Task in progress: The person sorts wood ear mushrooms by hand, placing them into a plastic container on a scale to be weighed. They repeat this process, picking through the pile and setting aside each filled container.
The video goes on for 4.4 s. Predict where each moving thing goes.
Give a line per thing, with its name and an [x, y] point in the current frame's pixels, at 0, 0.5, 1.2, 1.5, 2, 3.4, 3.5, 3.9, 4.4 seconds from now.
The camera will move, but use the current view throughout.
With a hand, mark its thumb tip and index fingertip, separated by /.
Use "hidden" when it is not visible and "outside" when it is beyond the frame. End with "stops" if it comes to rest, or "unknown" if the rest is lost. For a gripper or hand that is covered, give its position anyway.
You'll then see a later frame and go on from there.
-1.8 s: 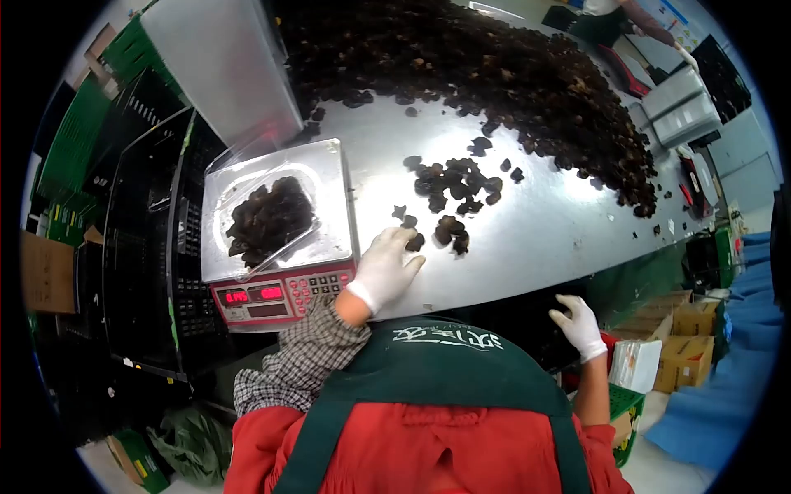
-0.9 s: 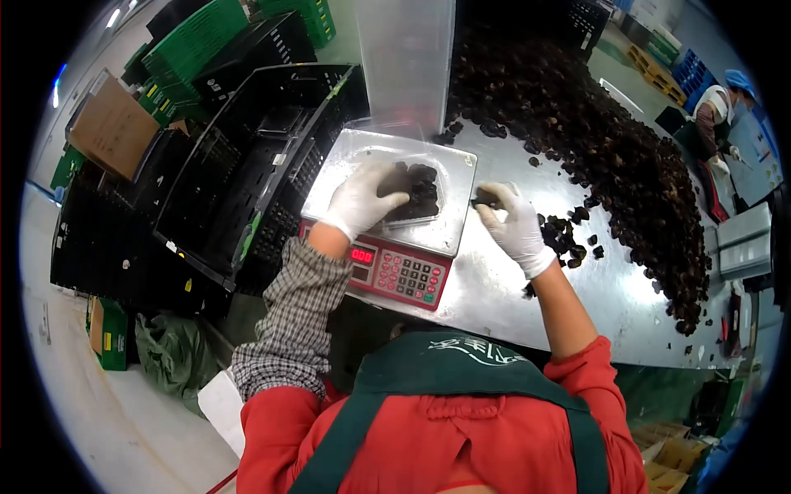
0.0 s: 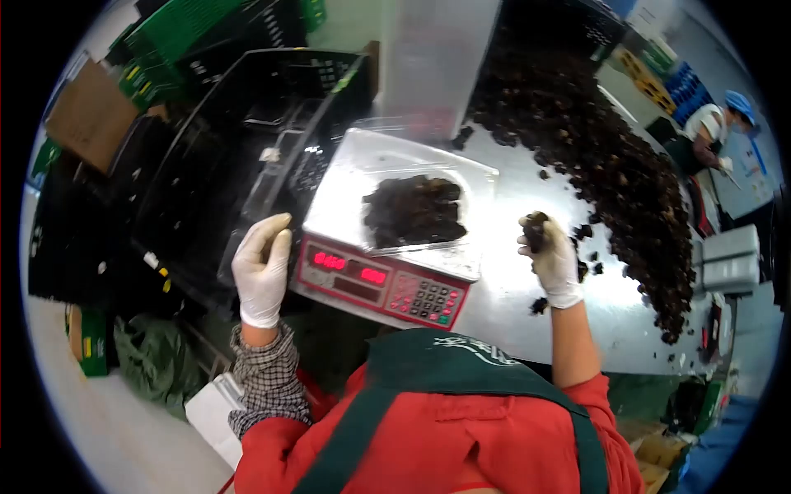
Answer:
clear plastic clamshell container: [415, 209] [415, 209] [415, 209] [415, 209] [415, 209] [415, 205] [415, 208] [422, 207] [306, 76]
small handful of wood ear mushrooms: [534, 231] [538, 226] [545, 253] [523, 217] hidden hidden hidden hidden hidden
left hand: [286, 233]/[285, 219] [312, 224]/[313, 213] [313, 219]/[316, 209] [306, 219]/[308, 209] [265, 230]/[270, 217] [341, 228]/[360, 229] [359, 241]/[365, 236] [379, 255]/[372, 249] [312, 145]/[312, 101]
right hand: [548, 223]/[531, 215] [551, 219]/[532, 206] [542, 263]/[550, 261] [514, 223]/[515, 207] [518, 209]/[516, 205] [473, 175]/[464, 143] [468, 223]/[478, 179] [477, 237]/[479, 235] [385, 164]/[387, 148]

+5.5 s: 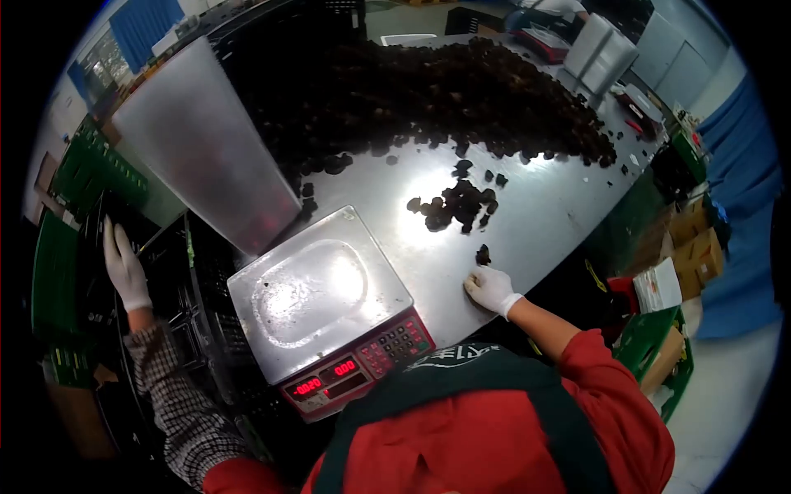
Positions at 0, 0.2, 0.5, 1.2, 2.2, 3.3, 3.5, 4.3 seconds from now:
clear plastic clamshell container: hidden hidden hidden [258, 271] [331, 307] stops
large handful of wood ear mushrooms: [457, 205] [457, 205] [457, 205] [457, 205] [461, 203] [471, 208] [472, 207] [483, 223]
left hand: [120, 232]/[108, 221] [141, 90]/[132, 69] [141, 88]/[138, 87] [317, 318]/[312, 330] [481, 230]/[444, 189] [495, 278]/[472, 240] [484, 241]/[448, 190] [482, 235]/[477, 207]
right hand: [467, 281]/[472, 282] [470, 287]/[472, 286] [500, 282]/[497, 280] [484, 233]/[484, 232] [492, 203]/[478, 191] [516, 208]/[509, 189] [489, 197]/[477, 174] [493, 230]/[478, 199]

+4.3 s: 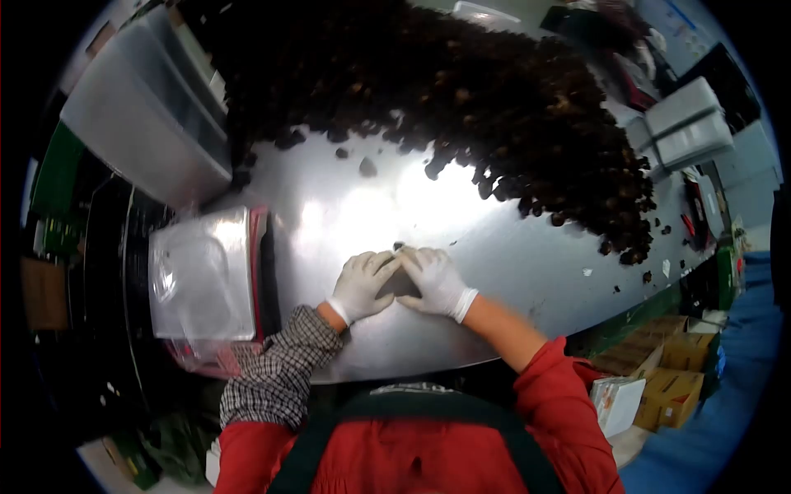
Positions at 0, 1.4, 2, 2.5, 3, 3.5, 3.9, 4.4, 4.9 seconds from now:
large handful of wood ear mushrooms: [398, 279] [200, 318] stops
left hand: [389, 292]/[398, 258] [165, 336]/[147, 307] [133, 376]/[123, 364] [185, 356]/[162, 333] [154, 364]/[144, 348] [220, 340]/[204, 311] [380, 232]/[359, 201] [361, 212]/[343, 186] [364, 216]/[338, 185]
right hand: [404, 294]/[399, 250] [364, 261]/[374, 228] [422, 276]/[423, 269] [185, 311]/[177, 300] [408, 311]/[408, 299] [256, 319]/[248, 283] [481, 191]/[494, 166] [473, 32]/[487, 36] [422, 87]/[432, 83]

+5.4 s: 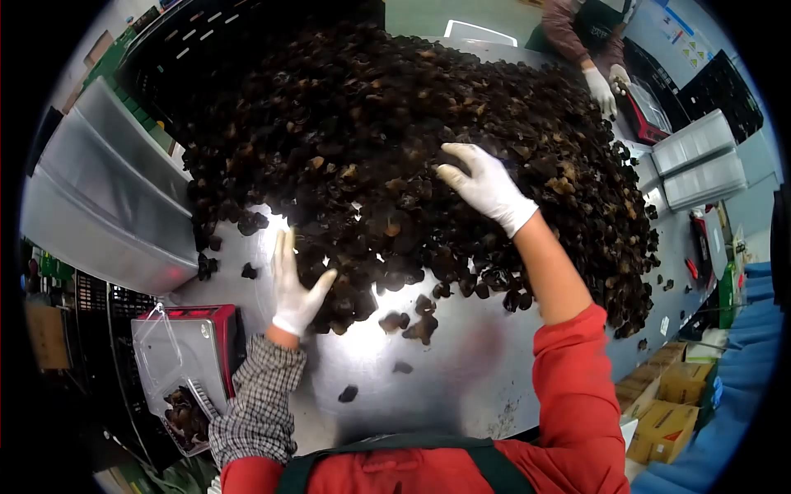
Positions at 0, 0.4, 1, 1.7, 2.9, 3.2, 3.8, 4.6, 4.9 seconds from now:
left hand: [330, 272]/[290, 230] [366, 233]/[342, 201] [347, 354]/[336, 326] [304, 430]/[287, 415] [310, 360]/[279, 329] [299, 385]/[287, 364] [342, 449]/[307, 418] [378, 451]/[368, 417] [375, 447]/[359, 416]
right hand: [436, 174]/[441, 150] [382, 219]/[393, 187] [364, 336]/[363, 296] [382, 382]/[384, 362] [371, 390]/[364, 373] [416, 388]/[411, 370] [450, 404]/[448, 396] [425, 430]/[437, 400] [436, 367]/[434, 359]

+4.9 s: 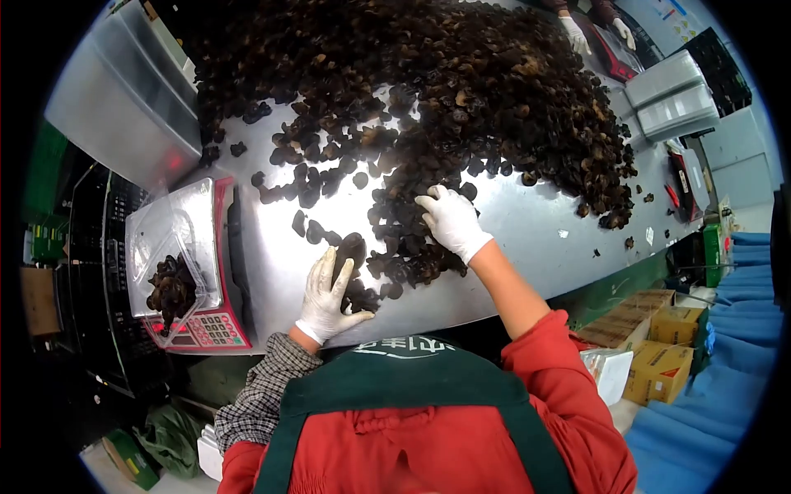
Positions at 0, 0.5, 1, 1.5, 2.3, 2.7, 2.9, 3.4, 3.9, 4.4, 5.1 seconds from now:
handful of wood ear mushrooms: [358, 288] [358, 288] [391, 269] [289, 223] [178, 276] stops
large wood ear mushroom: hidden hidden hidden hidden [146, 266] [147, 267] [147, 267] [147, 267] [147, 267] [147, 267] [174, 239]
left hand: [368, 316]/[351, 260] [369, 318]/[356, 262] [382, 294]/[392, 255] [280, 245]/[270, 217] [167, 308]/[149, 279] [132, 312]/[119, 287] [102, 322]/[97, 309] [106, 322]/[102, 311] [99, 294]/[97, 281] [117, 322]/[108, 312] [116, 310]/[110, 299]
right hand: [428, 213]/[424, 203] [547, 300]/[556, 289] [405, 292]/[394, 251] [290, 232]/[270, 212] [303, 238]/[304, 218] [217, 239]/[216, 226] [148, 266]/[146, 254] [157, 313]/[149, 307] [510, 323]/[518, 319] [144, 268]/[137, 251] [163, 226]/[166, 225]

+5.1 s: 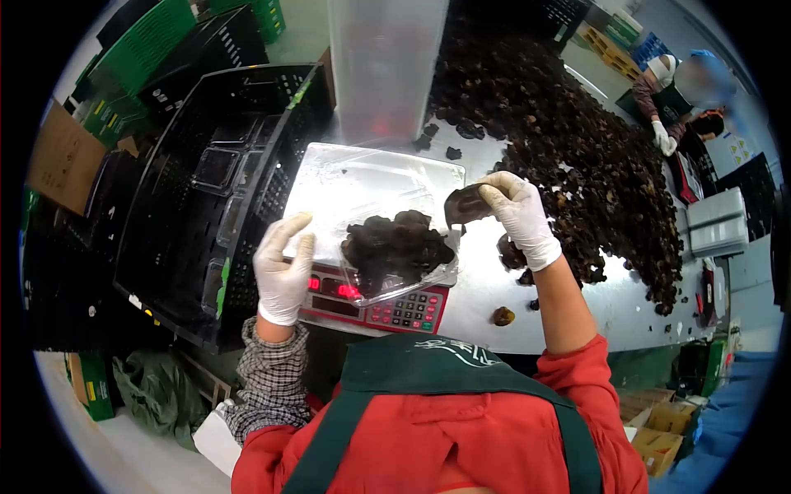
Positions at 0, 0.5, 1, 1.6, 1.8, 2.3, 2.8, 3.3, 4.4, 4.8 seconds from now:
clear plastic clamshell container: [395, 243] [395, 243] [395, 243] [398, 247] [397, 250] [367, 209] [186, 178] [200, 208] hidden hidden
clear plastic clamshell container: hidden hidden hidden hidden hidden hidden hidden hidden outside [399, 201]
large wood ear mushroom: [466, 205] [472, 228] hidden hidden hidden hidden hidden hidden hidden hidden
left hand: [310, 235]/[307, 217] [310, 243]/[309, 225] [270, 261]/[270, 247] [318, 281]/[346, 273] [351, 286]/[356, 282] [303, 277]/[294, 260] [175, 188]/[182, 187] [202, 212]/[195, 225] outside [372, 253]/[365, 250]
right hand: [480, 189]/[474, 189] [498, 212]/[491, 207] [554, 288]/[548, 282] [449, 179]/[430, 174] [455, 269]/[457, 233] [439, 256]/[444, 243] [406, 233]/[406, 194] [555, 347]/[550, 346] [523, 335]/[523, 340] [540, 331]/[538, 327]

